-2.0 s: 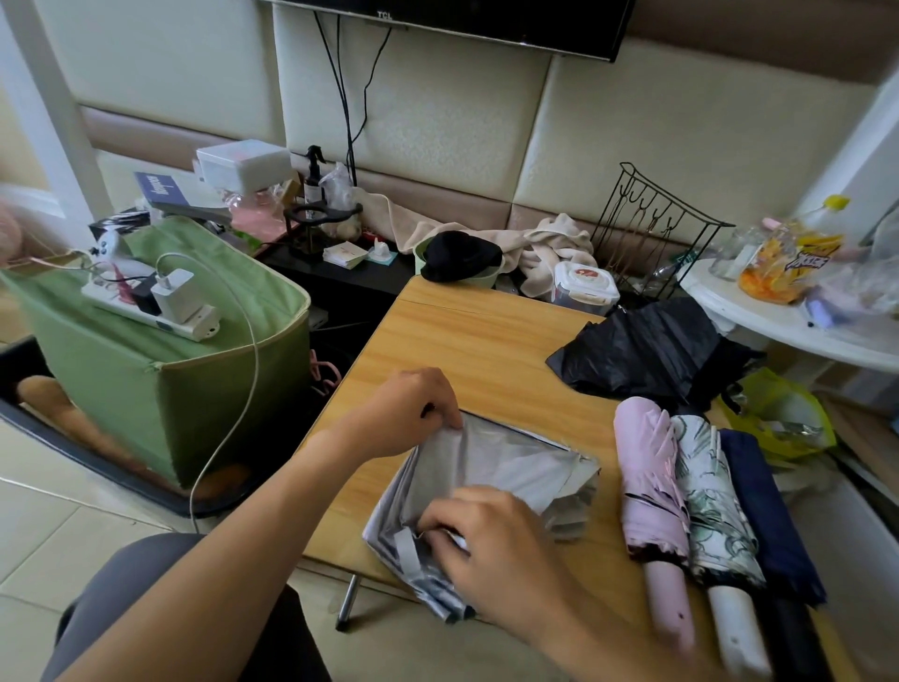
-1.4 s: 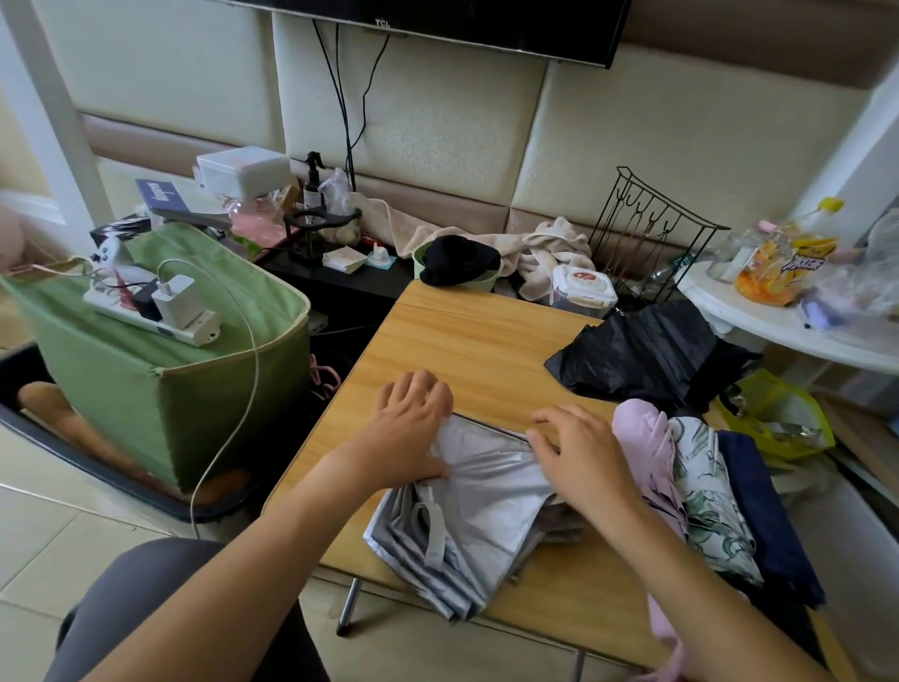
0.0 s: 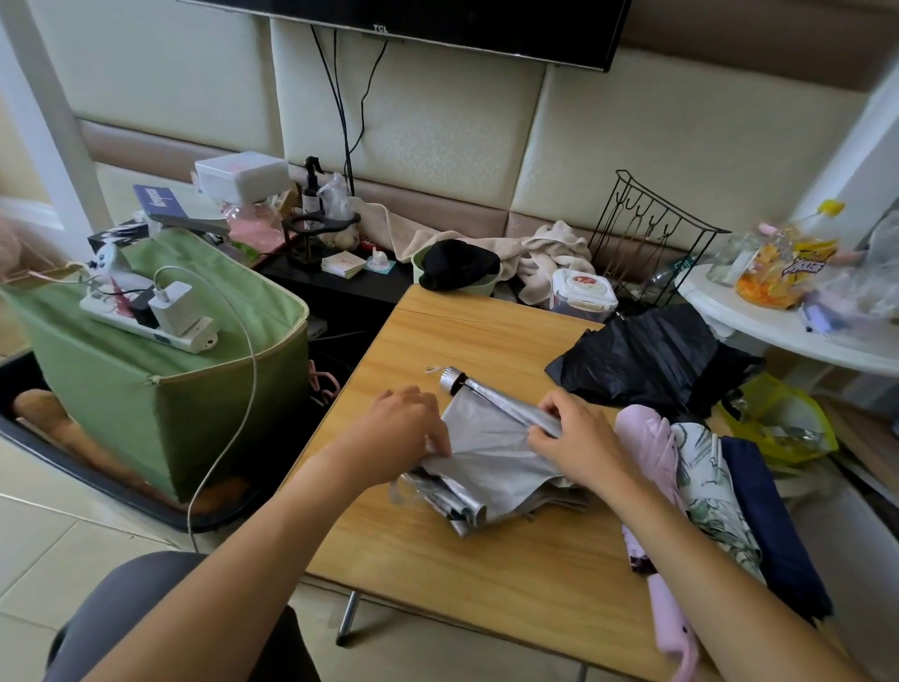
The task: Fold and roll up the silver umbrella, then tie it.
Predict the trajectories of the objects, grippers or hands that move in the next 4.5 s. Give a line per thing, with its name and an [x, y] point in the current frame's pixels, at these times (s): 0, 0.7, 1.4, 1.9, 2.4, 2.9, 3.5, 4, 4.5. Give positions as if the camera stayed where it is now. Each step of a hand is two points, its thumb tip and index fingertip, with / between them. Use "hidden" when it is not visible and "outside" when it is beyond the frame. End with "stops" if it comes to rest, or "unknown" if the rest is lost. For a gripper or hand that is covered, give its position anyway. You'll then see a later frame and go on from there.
left hand: [427, 438]/[454, 448] [460, 437]/[443, 461] [453, 457]/[433, 424] [446, 458]/[437, 462] [450, 454]/[443, 465] [446, 475]/[442, 466] [436, 467]/[447, 458] [429, 460]/[466, 433] [426, 464]/[461, 432]
right hand: [533, 427]/[543, 423] [500, 433]/[529, 426] [517, 420]/[521, 424] [515, 446]/[510, 433] [515, 436]/[505, 414] [503, 450]/[512, 426] [488, 442]/[511, 418] [503, 430]/[514, 408] [510, 398]/[539, 395]

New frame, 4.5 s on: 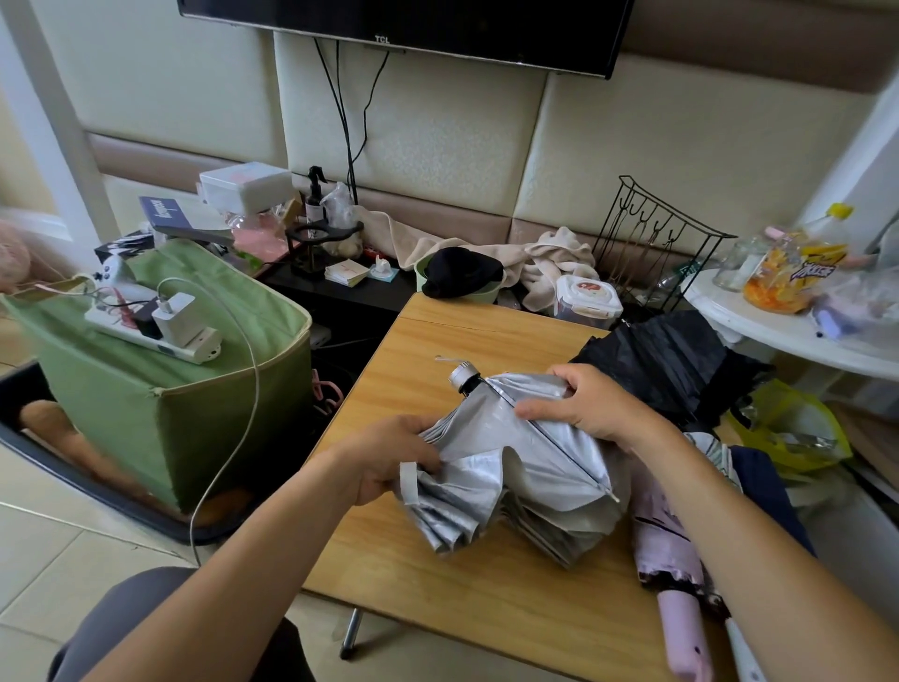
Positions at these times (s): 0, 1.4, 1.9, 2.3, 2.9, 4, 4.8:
silver folding umbrella: [514, 461] [517, 472] [507, 485] [506, 484] [503, 475] [501, 466] [472, 495]
left hand: [429, 477]/[464, 443] [462, 479]/[495, 478] [468, 408]/[486, 451] [468, 455]/[465, 448] [491, 416]/[493, 430] [481, 329]/[498, 347] [445, 415]/[423, 427]
right hand: [513, 409]/[543, 405] [555, 378]/[563, 373] [503, 435]/[497, 428] [520, 381]/[528, 394] [545, 369]/[537, 383] [607, 384]/[587, 400] [528, 419]/[499, 448]

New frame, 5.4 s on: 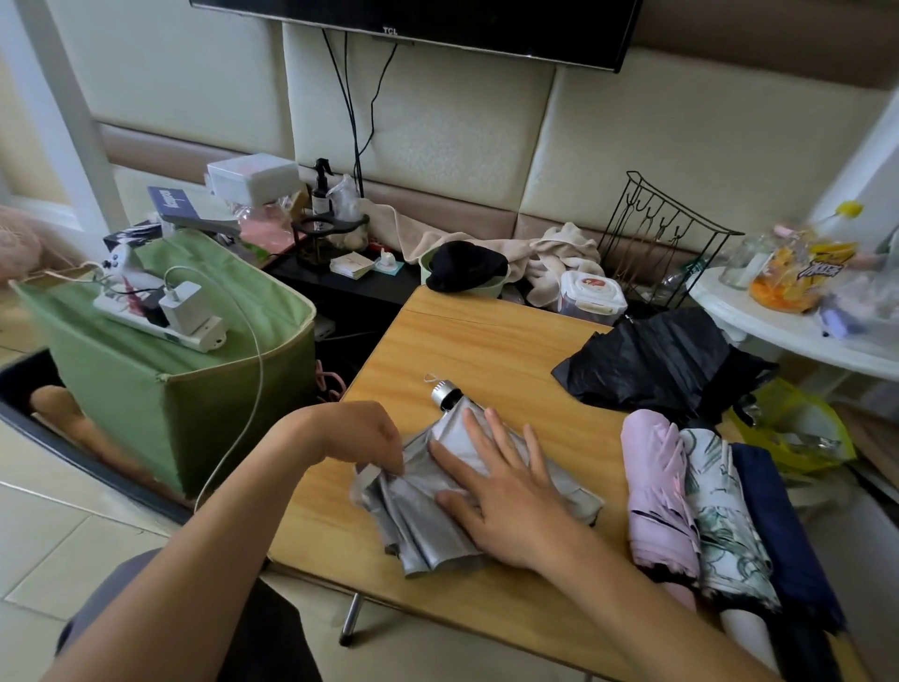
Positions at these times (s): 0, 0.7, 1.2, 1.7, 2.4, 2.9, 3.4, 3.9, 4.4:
silver folding umbrella: [464, 485] [460, 493] [493, 475] [495, 478] [500, 479] [496, 474] [491, 459] [489, 460] [486, 467]
left hand: [401, 469]/[394, 473] [387, 478]/[393, 447] [433, 490]/[439, 428] [475, 449]/[482, 442] [463, 467]/[499, 444] [474, 428]/[493, 394] [449, 411]/[475, 388] [443, 413]/[475, 391] [468, 424]/[470, 414]
right hand: [437, 487]/[431, 435] [466, 463]/[503, 451] [488, 438]/[515, 429] [506, 437]/[523, 395] [534, 470]/[553, 423] [524, 456]/[556, 434] [540, 442]/[542, 413] [561, 446]/[554, 419] [559, 467]/[547, 420]

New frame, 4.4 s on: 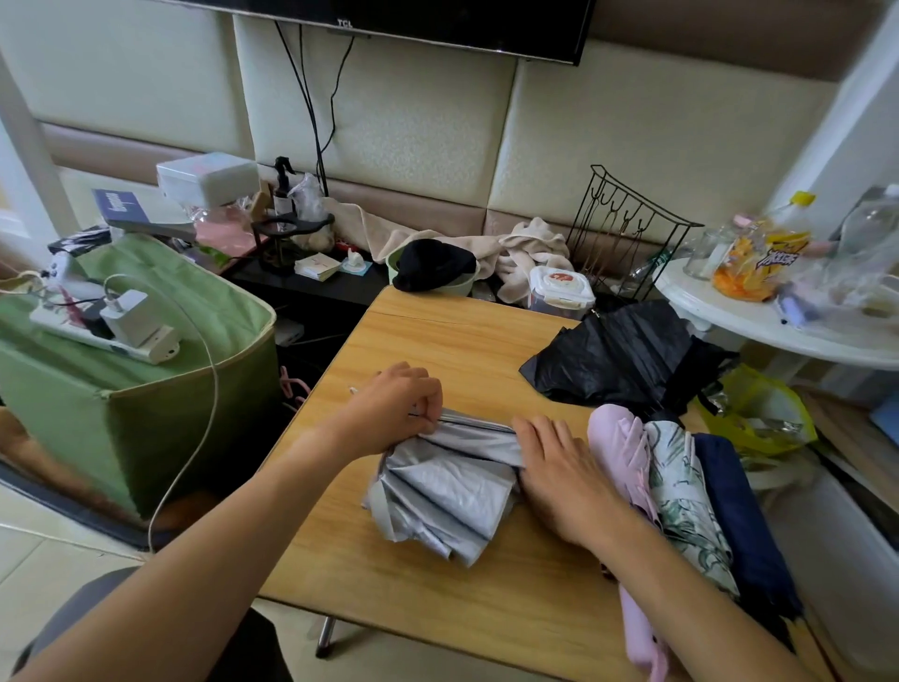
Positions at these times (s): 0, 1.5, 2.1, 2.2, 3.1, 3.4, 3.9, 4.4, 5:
silver folding umbrella: [452, 471] [450, 475] [469, 442] [477, 446] [472, 438] [474, 442] [466, 458] [471, 457] [475, 418]
left hand: [433, 427]/[433, 418] [433, 440]/[424, 409] [429, 431]/[447, 437] [439, 452]/[465, 452] [462, 454]/[479, 428] [456, 450]/[475, 444] [450, 436]/[470, 409] [458, 452]/[464, 426] [461, 423]/[459, 430]
right hand: [526, 467]/[513, 420] [494, 474]/[497, 428] [516, 448]/[513, 413] [510, 449]/[514, 414] [499, 446]/[507, 417] [504, 441]/[508, 430] [483, 450]/[494, 430] [486, 453]/[485, 424] [516, 362]/[499, 389]

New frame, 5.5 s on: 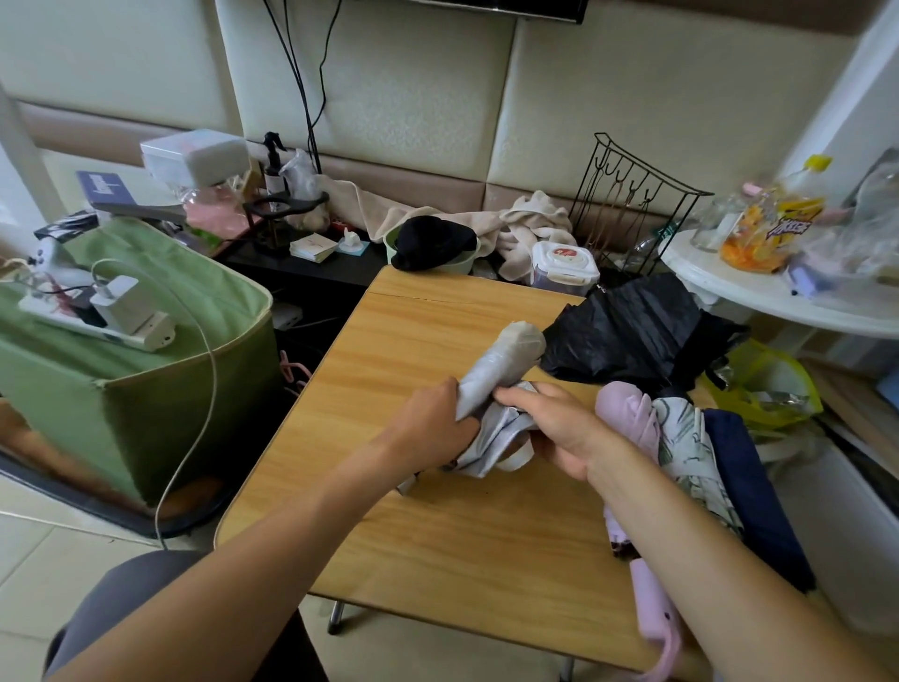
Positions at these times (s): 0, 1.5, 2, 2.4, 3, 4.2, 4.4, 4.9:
silver folding umbrella: [485, 401] [486, 425] [467, 442] [482, 439] [490, 467] [490, 453] [495, 468] [472, 405]
left hand: [464, 412]/[455, 406] [460, 423]/[473, 398] [465, 444]/[474, 449] [464, 442]/[458, 427] [482, 470]/[473, 452] [476, 469]/[464, 458] [479, 478]/[475, 463] [480, 416]/[461, 429]
right hand: [490, 396]/[487, 401] [494, 376]/[472, 381] [491, 379]/[469, 391] [529, 350]/[515, 393] [504, 477]/[509, 458] [487, 498]/[514, 457] [496, 514]/[524, 483] [492, 428]/[495, 361]

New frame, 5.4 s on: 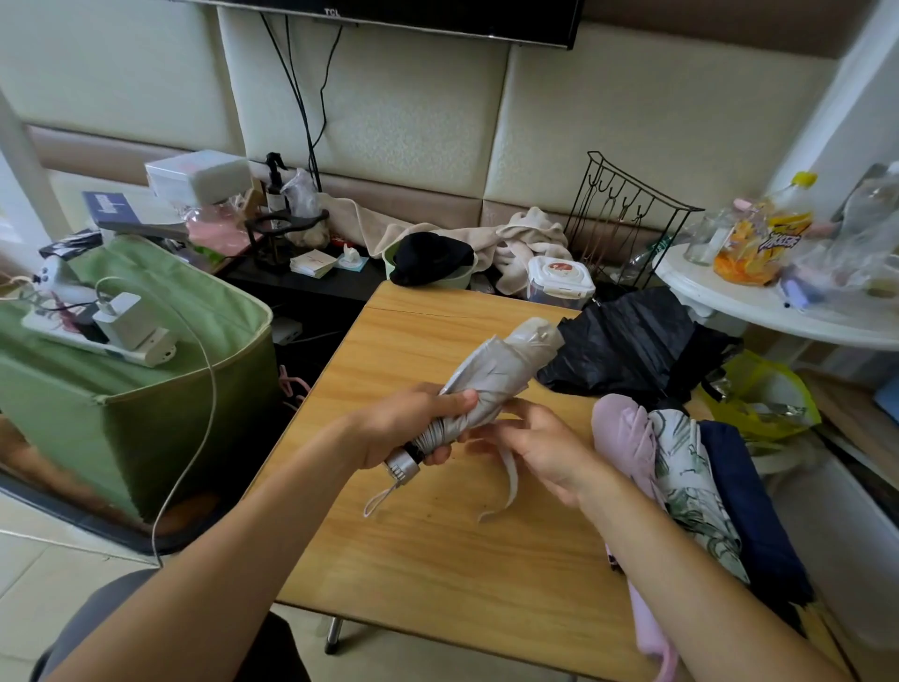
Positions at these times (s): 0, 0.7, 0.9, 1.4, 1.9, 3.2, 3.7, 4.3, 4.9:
silver folding umbrella: [475, 394] [446, 387] [465, 405] [488, 451] [488, 453] [485, 425] [480, 428] [489, 455] [486, 433]
left hand: [476, 396]/[465, 420] [453, 395]/[420, 413] [479, 416]/[445, 426] [487, 461]/[460, 455] [471, 473]/[475, 445] [449, 425]/[465, 409] [438, 412]/[461, 406] [453, 455]/[479, 416] [465, 440]/[489, 405]
right hand: [475, 426]/[473, 414] [512, 391]/[506, 428] [508, 378]/[498, 416] [492, 396]/[482, 361] [489, 404]/[483, 406] [505, 395]/[497, 391] [495, 398]/[488, 394] [482, 433]/[483, 468] [511, 394]/[508, 420]

